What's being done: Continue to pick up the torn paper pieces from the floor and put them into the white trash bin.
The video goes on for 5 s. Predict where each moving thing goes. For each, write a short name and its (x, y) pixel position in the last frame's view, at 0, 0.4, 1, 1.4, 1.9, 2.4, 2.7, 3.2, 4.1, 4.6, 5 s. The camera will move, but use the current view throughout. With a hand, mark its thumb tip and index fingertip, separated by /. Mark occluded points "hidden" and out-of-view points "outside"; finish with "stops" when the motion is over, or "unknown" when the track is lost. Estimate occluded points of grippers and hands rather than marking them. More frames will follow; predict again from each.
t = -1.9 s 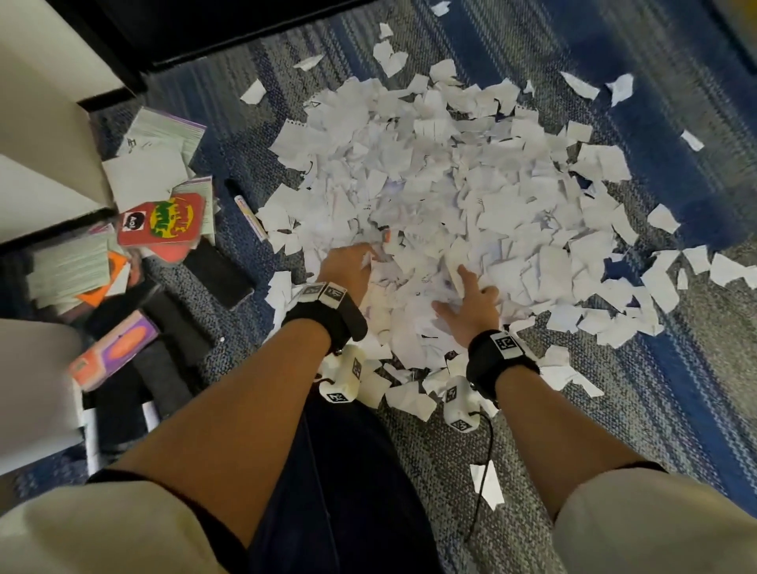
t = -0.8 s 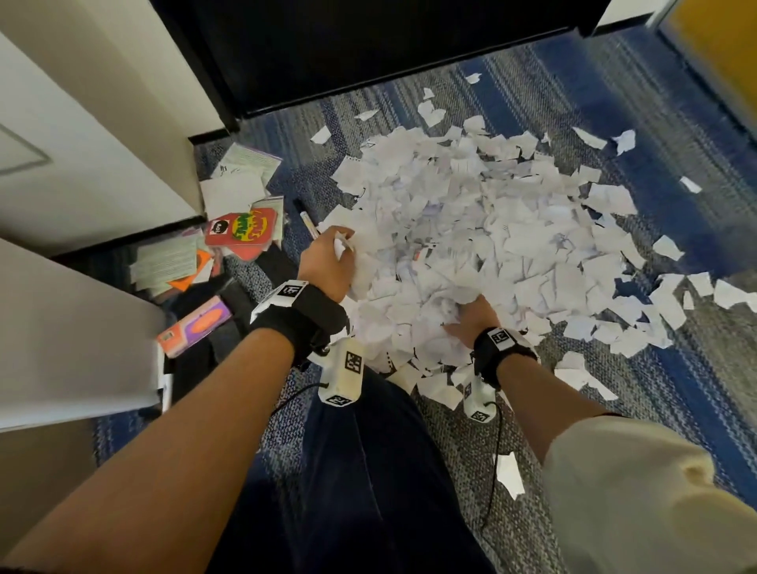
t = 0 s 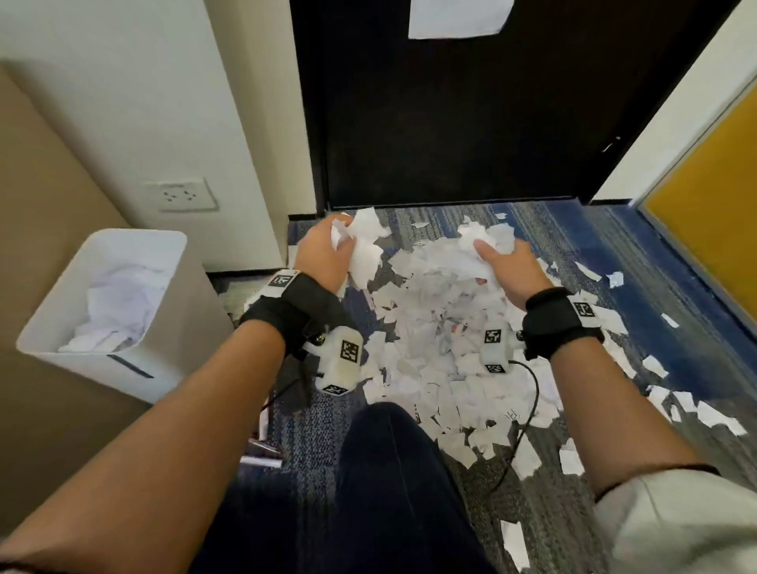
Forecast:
handful of torn white paper: (361, 243) (111, 244) (71, 279) (125, 300) hidden hidden hidden hidden hidden hidden hidden
handful of torn white paper: (486, 239) (251, 193) (120, 260) (145, 282) hidden hidden hidden hidden hidden hidden hidden
handful of torn white paper: hidden hidden hidden hidden hidden hidden hidden hidden (441, 366) (446, 346) (419, 281)
handful of torn white paper: hidden hidden hidden hidden hidden hidden hidden hidden (473, 393) (505, 384) (506, 318)
left hand: (350, 234)/(347, 223) (101, 241)/(102, 230) (90, 286)/(69, 261) (105, 316)/(105, 269) (136, 317)/(136, 317) (250, 239)/(249, 228) (393, 301)/(385, 282) (425, 351)/(378, 331) (440, 372)/(430, 357) (445, 337)/(431, 332) (414, 273)/(403, 276)
right hand: (474, 236)/(480, 243) (246, 186)/(250, 191) (131, 285)/(126, 252) (171, 261)/(153, 265) (178, 265)/(162, 274) (390, 271)/(382, 267) (501, 402)/(511, 394) (459, 404)/(492, 369) (472, 398)/(476, 389) (495, 389)/(496, 400) (494, 312)/(497, 322)

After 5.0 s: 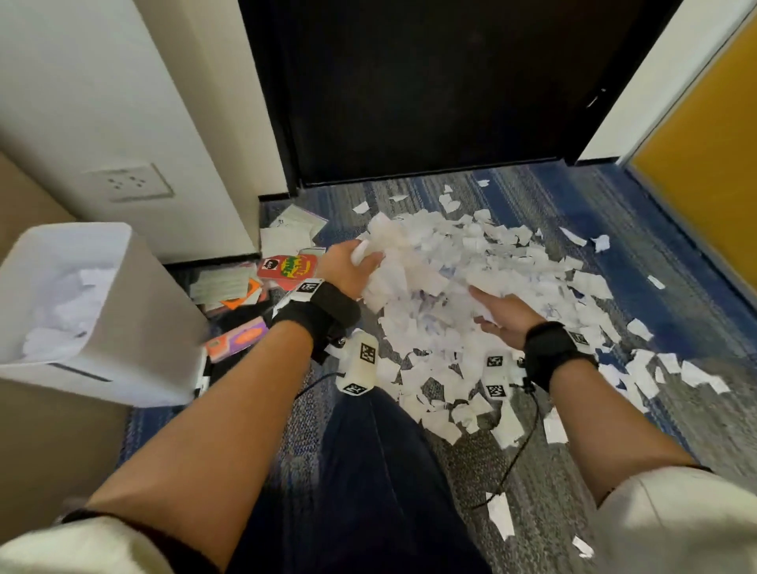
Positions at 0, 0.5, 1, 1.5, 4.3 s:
handful of torn white paper: (388, 260) (62, 231) outside (29, 298) hidden
handful of torn white paper: (483, 293) (221, 205) (57, 272) (72, 266) hidden
left hand: (381, 252)/(371, 256) (18, 232)/(34, 243) outside (40, 334)/(37, 307) (406, 389)/(361, 372)
right hand: (469, 288)/(475, 297) (198, 205)/(206, 215) (58, 294)/(73, 260) (84, 270)/(56, 247) (567, 467)/(586, 451)

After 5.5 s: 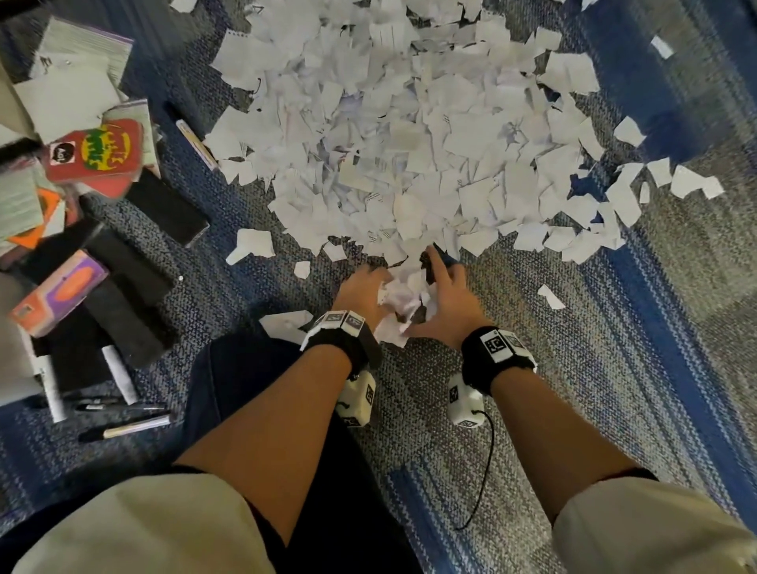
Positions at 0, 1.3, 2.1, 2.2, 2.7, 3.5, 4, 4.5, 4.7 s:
small bunch of white paper scraps: (392, 303) outside outside hidden hidden hidden hidden hidden hidden
small bunch of white paper scraps: (416, 293) (96, 112) outside hidden hidden hidden hidden hidden hidden
small bunch of white paper scraps: (251, 245) (251, 245) (251, 245) (251, 245) (251, 245) (264, 243) (259, 250) (330, 258) (353, 282)
small bunch of white paper scraps: hidden hidden hidden hidden (276, 335) (290, 321) (295, 330) (387, 282) (386, 279)
left hand: (392, 308)/(388, 279) outside outside outside (134, 236)/(130, 228) (269, 251)/(257, 239) (253, 242)/(254, 239) (346, 265)/(340, 264) (366, 299)/(351, 281)
right hand: (401, 333)/(431, 248) (81, 125)/(73, 96) outside outside (301, 279)/(301, 275) (289, 326)/(283, 311) (293, 334)/(299, 330) (376, 298)/(388, 267) (376, 297)/(386, 264)

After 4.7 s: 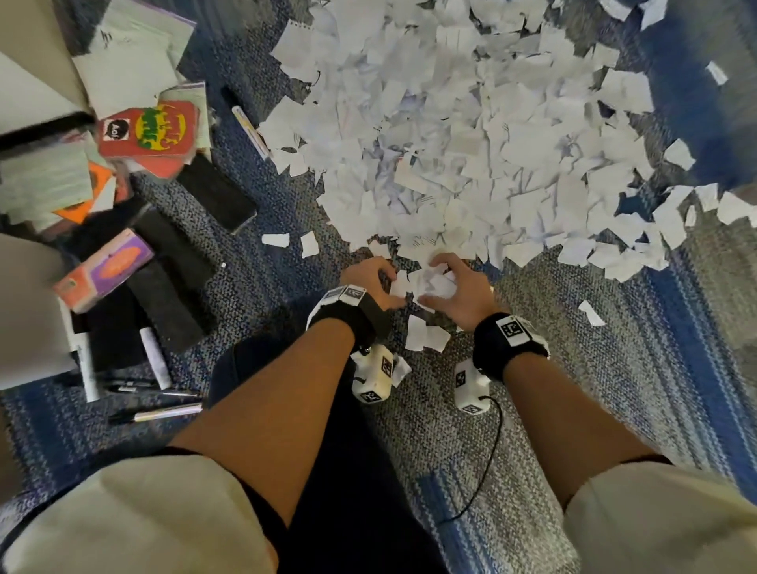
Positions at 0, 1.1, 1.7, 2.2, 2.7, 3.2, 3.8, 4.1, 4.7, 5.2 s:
small bunch of white paper scraps: (396, 283) (272, 236) (267, 235) (287, 242) (307, 248) (319, 249) (421, 335) (432, 342) (341, 244) (12, 286)
small bunch of white paper scraps: (433, 282) (425, 277) (422, 275) (422, 273) (432, 274) (471, 289) (479, 303) (478, 304) (488, 317) outside
left hand: (409, 301)/(395, 282) (259, 237)/(267, 231) (283, 235)/(256, 233) (267, 219)/(264, 226) (325, 241)/(310, 246) (324, 247)/(344, 242) (422, 335)/(404, 323) (438, 354)/(432, 337) (367, 216)/(349, 258) outside
right hand: (420, 300)/(432, 267) (422, 291)/(420, 262) (419, 292)/(424, 249) (418, 278)/(421, 258) (428, 266)/(433, 257) (461, 277)/(465, 278) (461, 308)/(490, 297) (476, 301)/(488, 300) (480, 313)/(491, 333) outside

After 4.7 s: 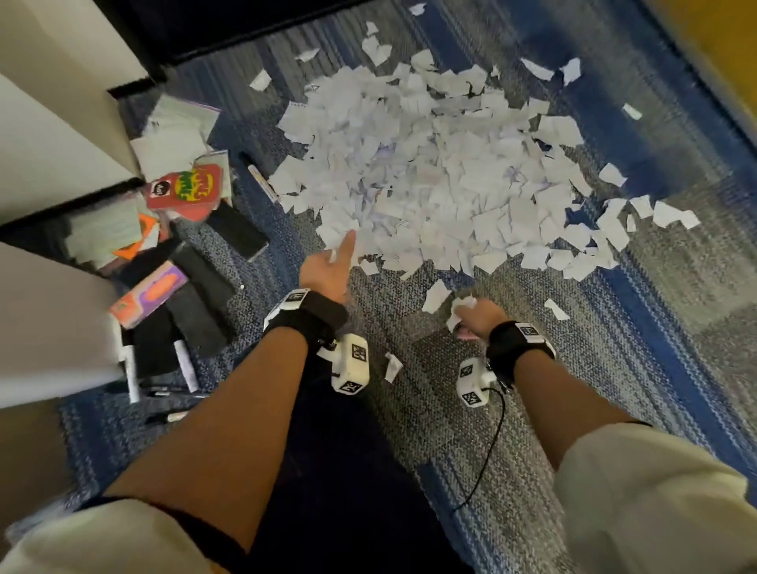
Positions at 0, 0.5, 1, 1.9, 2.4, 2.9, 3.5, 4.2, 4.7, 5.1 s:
small bunch of white paper scraps: (334, 254) (112, 280) outside hidden hidden hidden hidden hidden hidden hidden
small bunch of white paper scraps: (461, 311) (139, 145) outside hidden hidden hidden hidden hidden hidden hidden
large handful of torn white paper: hidden hidden hidden hidden hidden (371, 204) (412, 185) (325, 187) (269, 195) (239, 165)
handful of torn white paper: hidden hidden hidden hidden (431, 296) (434, 270) (436, 262) (437, 267) (399, 224) (418, 181)
left hand: (352, 230)/(342, 269) outside outside (274, 262)/(281, 265) (342, 273)/(342, 277) (394, 240)/(360, 191) (417, 182)/(412, 166) (295, 164)/(290, 177) (224, 172)/(237, 188) (200, 138)/(224, 168)
right hand: (457, 312)/(466, 326) (119, 170)/(127, 150) outside (381, 369)/(394, 367) (424, 307)/(440, 297) (419, 273)/(443, 263) (421, 265)/(432, 267) (431, 270)/(432, 264) (367, 259)/(388, 229) (401, 180)/(420, 183)

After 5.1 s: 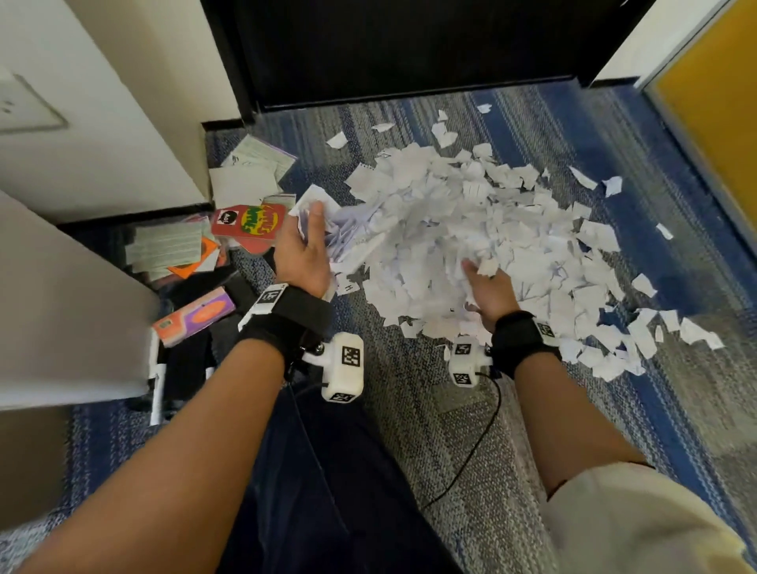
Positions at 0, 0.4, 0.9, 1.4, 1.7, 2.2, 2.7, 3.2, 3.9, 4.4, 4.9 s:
large handful of torn white paper: (337, 227) (71, 131) outside outside outside outside outside outside hidden hidden hidden
handful of torn white paper: (477, 263) (315, 113) outside outside hidden hidden hidden hidden hidden hidden hidden
handful of torn white paper: hidden hidden hidden hidden hidden hidden hidden hidden (417, 242) (409, 234) (390, 245)
left hand: (313, 201)/(318, 225) outside/(20, 114) outside outside outside outside outside (323, 255)/(318, 219) (448, 252)/(419, 224) (398, 227)/(388, 216) (372, 245)/(364, 253)
right hand: (464, 260)/(476, 263) (297, 107)/(309, 116) outside outside outside outside (105, 242)/(88, 229) (428, 288)/(456, 262) (408, 316)/(432, 301) (428, 312)/(440, 315) (413, 288)/(434, 244)

